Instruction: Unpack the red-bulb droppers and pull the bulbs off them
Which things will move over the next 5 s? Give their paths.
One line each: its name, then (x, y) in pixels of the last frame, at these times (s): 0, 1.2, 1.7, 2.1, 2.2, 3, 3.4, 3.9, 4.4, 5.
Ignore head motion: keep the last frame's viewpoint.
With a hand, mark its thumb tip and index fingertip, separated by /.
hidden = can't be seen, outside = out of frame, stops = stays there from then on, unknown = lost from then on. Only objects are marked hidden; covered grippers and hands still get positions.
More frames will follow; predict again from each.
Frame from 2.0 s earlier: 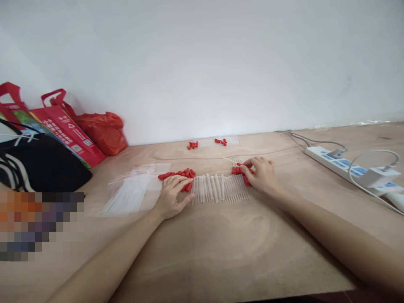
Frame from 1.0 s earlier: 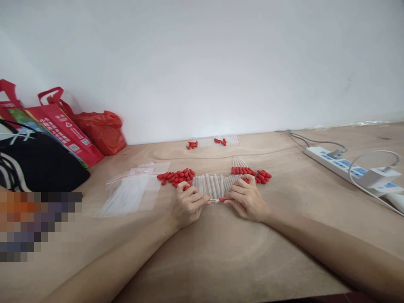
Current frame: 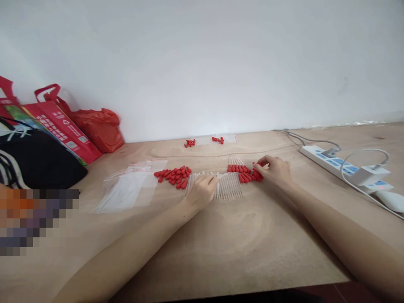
clear dropper tube: hidden hidden hidden (233, 159) (222, 160) (212, 197) (210, 200) (202, 175) (222, 191) hidden
red rubber bulb: hidden hidden hidden (241, 166) (234, 169) (223, 196) (226, 197) (253, 164) (258, 164) hidden
left hand: (214, 183)/(216, 185) (210, 205)/(207, 189) (211, 205)/(208, 191) (209, 198)/(207, 186) (209, 196)/(207, 183) (205, 194)/(205, 196) (197, 197)/(198, 200) (196, 183)/(204, 177) (228, 190)/(227, 189) (230, 210)/(230, 191)
right hand: (256, 164)/(258, 165) (243, 165)/(249, 166) (242, 165)/(245, 166) (235, 165)/(233, 168) (232, 173)/(229, 174) (224, 198)/(224, 195) (230, 197)/(229, 198) (251, 165)/(251, 162) (255, 164)/(256, 164) (256, 161)/(256, 165)

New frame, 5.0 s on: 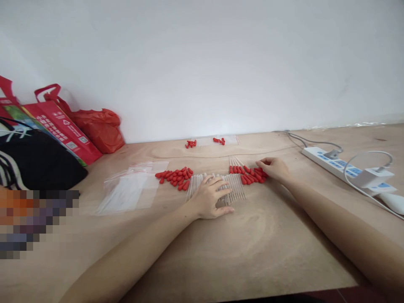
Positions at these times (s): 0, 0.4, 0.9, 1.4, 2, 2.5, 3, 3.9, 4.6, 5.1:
clear dropper tube: hidden (240, 163) (233, 157) (216, 196) (201, 191) (222, 176) hidden hidden hidden hidden
red rubber bulb: hidden (248, 170) (242, 166) (227, 195) (240, 186) (261, 159) (258, 169) hidden hidden hidden
clear dropper tube: hidden hidden hidden hidden hidden hidden hidden (237, 162) (221, 168) (218, 195)
red rubber bulb: hidden hidden hidden hidden hidden hidden hidden (241, 171) (235, 170) (229, 194)
left hand: (233, 212)/(233, 193) (228, 206)/(229, 192) (205, 197)/(198, 175) (213, 195)/(216, 194) (199, 191)/(200, 193) (219, 180)/(226, 176) (240, 195)/(236, 194) (218, 207)/(217, 191) (214, 195)/(208, 172) (217, 195)/(218, 195)
right hand: (258, 163)/(258, 166) (243, 167)/(249, 169) (240, 165)/(241, 168) (225, 197)/(225, 194) (238, 187)/(238, 187) (264, 160)/(262, 158) (246, 170)/(252, 170) (237, 167)/(245, 169) (236, 172)/(237, 173) (227, 195)/(227, 191)

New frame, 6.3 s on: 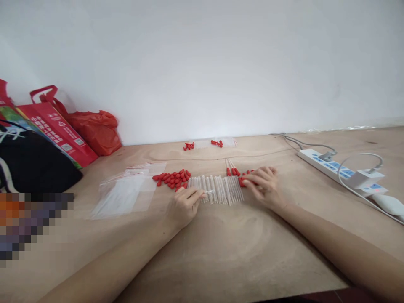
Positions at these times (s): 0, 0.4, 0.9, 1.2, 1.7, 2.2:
clear dropper tube: (207, 193) (220, 180) hidden hidden hidden hidden
red rubber bulb: (243, 179) (249, 157) (250, 170) hidden hidden hidden
red-bulb dropper: (234, 167) (234, 167) (234, 167) (234, 167) (234, 167) (231, 158)
left hand: (204, 196)/(206, 195) (215, 188)/(225, 182) (239, 204)/(240, 199) (239, 208)/(238, 197) (226, 206)/(227, 195) (209, 202)/(211, 187)
right hand: (245, 182)/(241, 181) (251, 159)/(252, 159) (244, 170)/(251, 172) (241, 165)/(246, 168) (235, 170)/(239, 172) (237, 164)/(237, 166)

